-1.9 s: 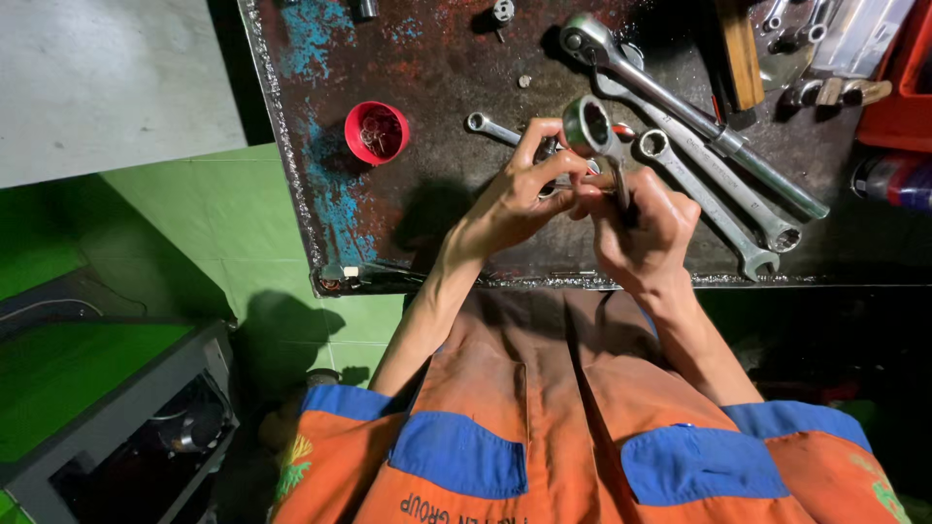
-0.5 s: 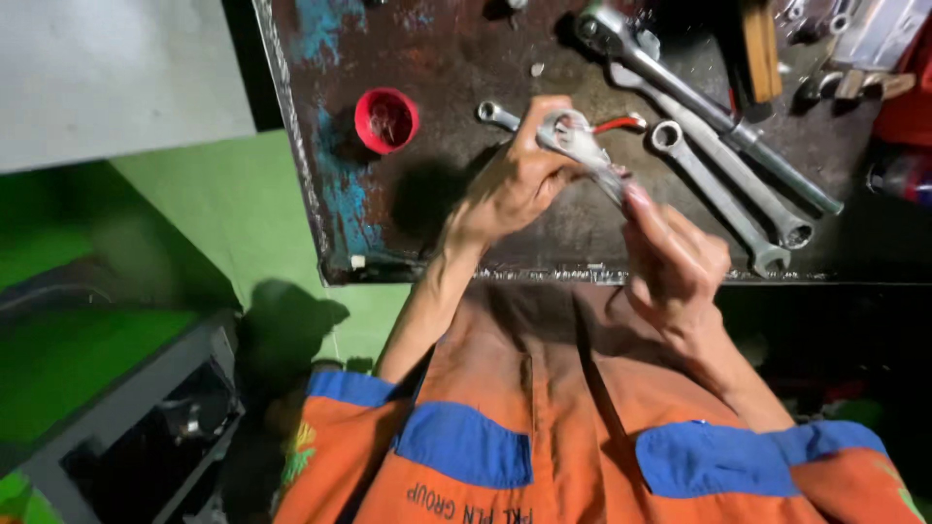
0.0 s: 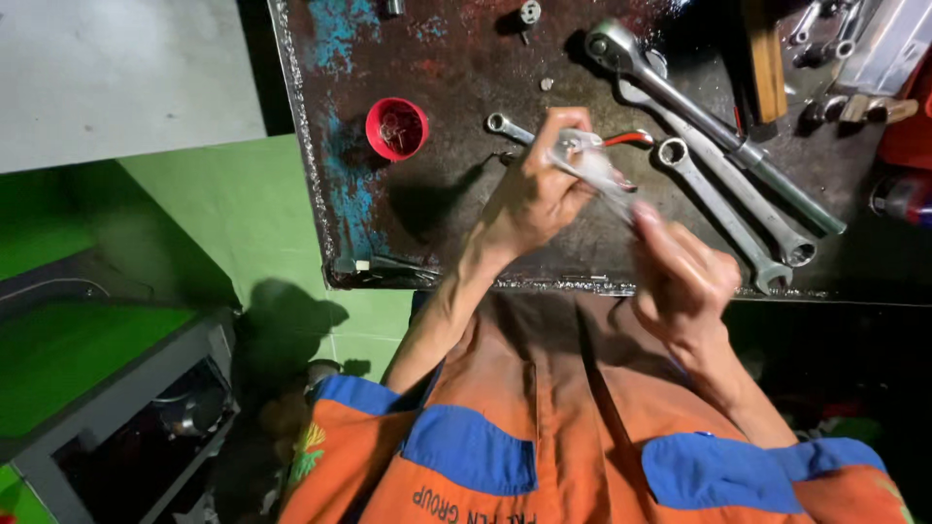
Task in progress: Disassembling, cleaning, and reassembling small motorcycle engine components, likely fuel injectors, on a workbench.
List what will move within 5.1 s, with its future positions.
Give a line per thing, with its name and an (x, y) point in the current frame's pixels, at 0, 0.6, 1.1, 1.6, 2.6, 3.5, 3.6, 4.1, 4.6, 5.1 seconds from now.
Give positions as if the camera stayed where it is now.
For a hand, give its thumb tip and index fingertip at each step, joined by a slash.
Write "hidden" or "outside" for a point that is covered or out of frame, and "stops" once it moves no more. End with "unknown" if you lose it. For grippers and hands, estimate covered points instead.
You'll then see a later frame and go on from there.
steel combination wrench: (615, 192) (688, 226) (645, 205) (698, 192) (686, 198) (632, 210) stops
dark fuel injector body: hidden hidden hidden (625, 199) (447, 236) (488, 222) (504, 221) (559, 214) (557, 236) (567, 231)
thin metal rod: hidden hidden (663, 232) (652, 207) (517, 186) (574, 212) (585, 217) (628, 214) (717, 209) (674, 179)
left hand: (612, 179)/(619, 173) (644, 197)/(666, 192) (665, 222)/(641, 218) (660, 179)/(636, 184) (432, 184)/(436, 186) (445, 187)/(461, 197) (461, 186)/(478, 198) (576, 251)/(555, 195) (581, 242)/(586, 227) (589, 240)/(593, 217)
right hand: (646, 250)/(638, 220) (694, 227)/(687, 253) (658, 247)/(695, 237) (710, 236)/(703, 196) (679, 214)/(689, 220) (580, 215)/(573, 203) (549, 261)/(564, 210) (569, 234)/(574, 235) (713, 205)/(724, 200) (674, 191)/(705, 148)

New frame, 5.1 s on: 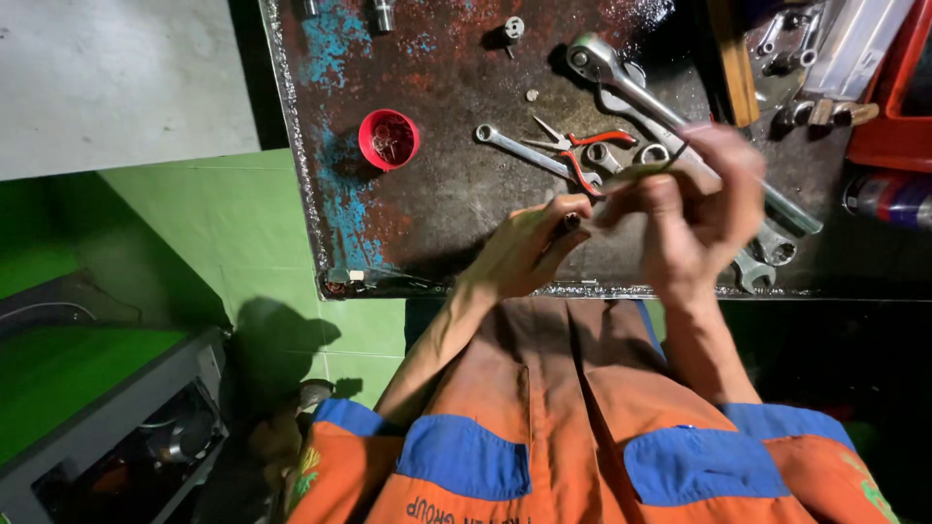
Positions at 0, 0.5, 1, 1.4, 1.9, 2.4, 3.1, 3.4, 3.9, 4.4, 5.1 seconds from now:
steel combination wrench: (607, 163) (607, 163) (626, 178) (635, 185) (678, 231) (641, 277) (605, 228) (610, 227) (619, 227) (609, 218) (628, 207)
dark fuel injector body: (562, 227) (560, 223) (549, 220) (540, 217) (528, 213) (536, 218) (546, 229) (549, 222) hidden hidden (472, 223)
thin metal rod: (663, 163) (596, 227) (580, 214) (569, 206) (558, 197) (564, 203) (576, 210) (581, 213) (406, 228) stops
left hand: (584, 236)/(587, 214) (556, 236)/(589, 194) (591, 240)/(596, 210) (565, 227)/(573, 221) (550, 208)/(558, 202) (555, 214)/(562, 209) (562, 234)/(560, 220) (567, 221)/(569, 217) (592, 238)/(593, 214) (580, 247)/(571, 235) (469, 230)/(471, 221)
right hand: (663, 178)/(691, 138) (631, 241)/(597, 227) (553, 187)/(588, 178) (632, 200)/(652, 190) (692, 245)/(683, 224) (628, 297)/(635, 259) (607, 250)/(596, 233) (644, 232)/(637, 199) (598, 248)/(613, 220) (596, 241)/(598, 239) (622, 225)/(626, 213)

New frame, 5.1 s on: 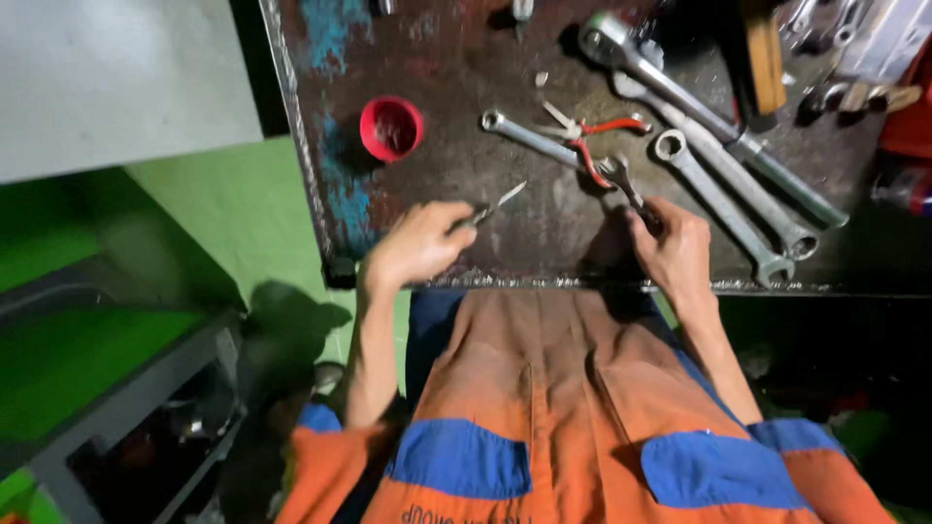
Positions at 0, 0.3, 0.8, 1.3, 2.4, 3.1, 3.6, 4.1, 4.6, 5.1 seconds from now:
steel combination wrench: (636, 201) (658, 191) stops
dark fuel injector body: (475, 218) (489, 234) (452, 205) (485, 199) (447, 170) (431, 40) (444, 30) (455, 21) stops
left hand: (471, 227)/(474, 217) (487, 246)/(493, 228) (465, 210)/(454, 180) (489, 206)/(483, 184) (459, 175)/(449, 152) (441, 14)/outside outside outside outside outside
right hand: (630, 220)/(634, 207) (605, 214)/(621, 182) (604, 150)/(603, 136) outside outside (515, 171)/(512, 154) outside/(520, 8) unknown

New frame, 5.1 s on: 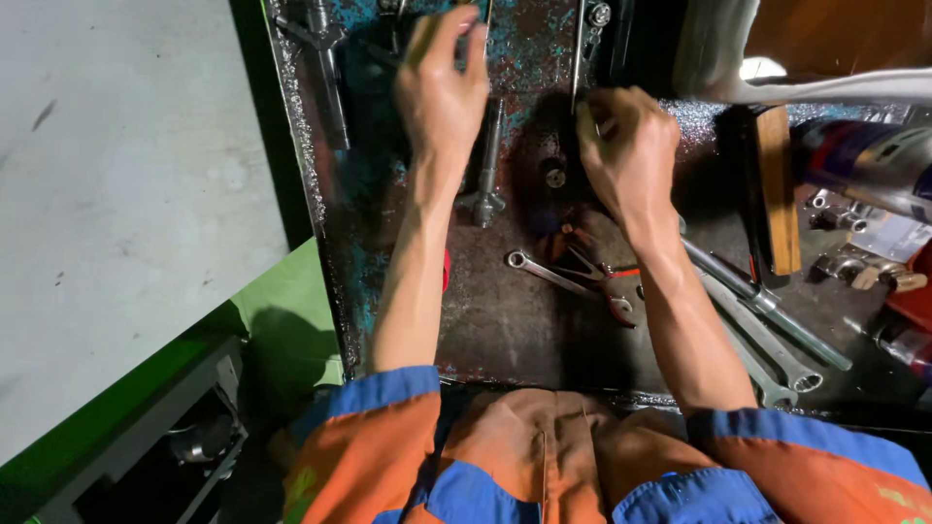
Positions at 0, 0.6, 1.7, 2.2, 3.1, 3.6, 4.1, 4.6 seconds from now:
red plastic cup of small parts: (444, 271) (444, 271) (444, 271) (444, 271) (432, 279) (488, 305) (474, 312) (469, 306)
metal fuel injector with nozzle: (396, 61) (393, 99) (448, 82) (448, 82) (448, 82) hidden hidden hidden
metal fuel injector with nozzle: (329, 70) (329, 70) (364, 52) (360, 114) hidden hidden hidden hidden
left hand: (471, 31)/(468, 17) (386, 133)/(366, 113) (364, 76)/(321, 53) (347, 141)/(317, 129) (415, 297)/(407, 279) (488, 332)/(438, 299) (467, 327)/(438, 298) (453, 326)/(440, 289)
right hand: (586, 111)/(584, 106) (559, 168)/(568, 175) (567, 191)/(564, 184) (585, 205)/(585, 200) (560, 303)/(560, 288) (494, 309)/(496, 289) (462, 347)/(462, 324) (458, 348)/(453, 313)

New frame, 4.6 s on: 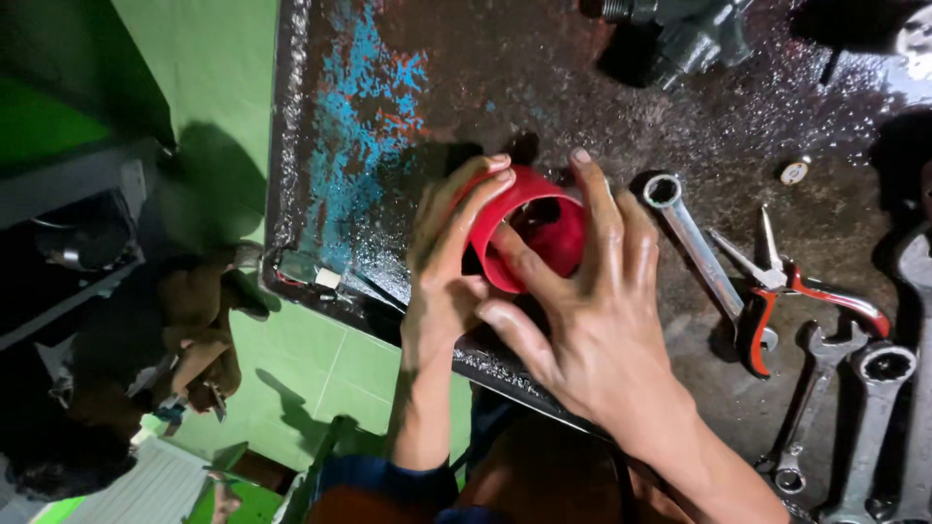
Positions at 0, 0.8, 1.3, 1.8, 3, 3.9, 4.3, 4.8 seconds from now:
left hand: (508, 259)/(503, 177) (495, 253)/(505, 176) (499, 256)/(508, 178) (519, 242)/(511, 176) (508, 248)/(509, 174) (522, 260)/(509, 173) (523, 261)/(504, 169) (504, 227)/(506, 174)
right hand: (490, 300)/(502, 231) (470, 293)/(508, 218) (483, 294)/(524, 232) (509, 268)/(523, 234) (497, 264)/(531, 201) (514, 268)/(546, 213) (514, 275)/(533, 232) (505, 275)/(538, 223)

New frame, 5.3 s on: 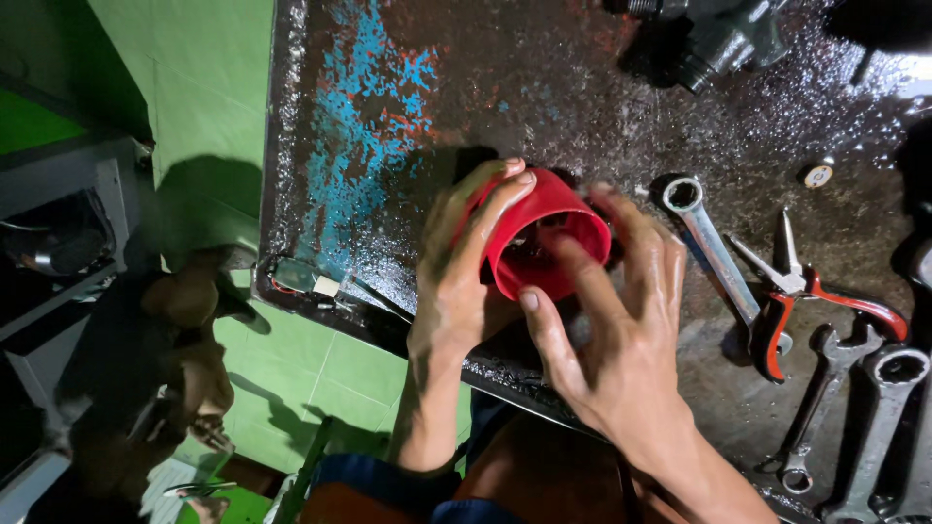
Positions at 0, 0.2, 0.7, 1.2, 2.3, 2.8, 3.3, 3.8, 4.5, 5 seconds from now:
red plastic cup of small parts: (545, 234) (544, 236) (539, 244) (537, 242) (541, 246) (543, 246) (567, 242) (560, 255) stops
left hand: (532, 247)/(524, 180) (521, 244)/(528, 188) (508, 231)/(517, 197) (518, 227)/(514, 185) (516, 225)/(521, 190) (530, 227)/(521, 189) (562, 283)/(529, 208) (520, 229)/(524, 212) (511, 226)/(522, 212) (512, 232)/(525, 219)
right hand: (530, 291)/(549, 239) (521, 288)/(559, 234) (522, 300)/(558, 241) (508, 308)/(545, 241) (499, 310)/(550, 247) (510, 320)/(545, 254) (613, 299)/(647, 272) (530, 295)/(572, 251) (536, 309)/(557, 252) (547, 296)/(570, 252)

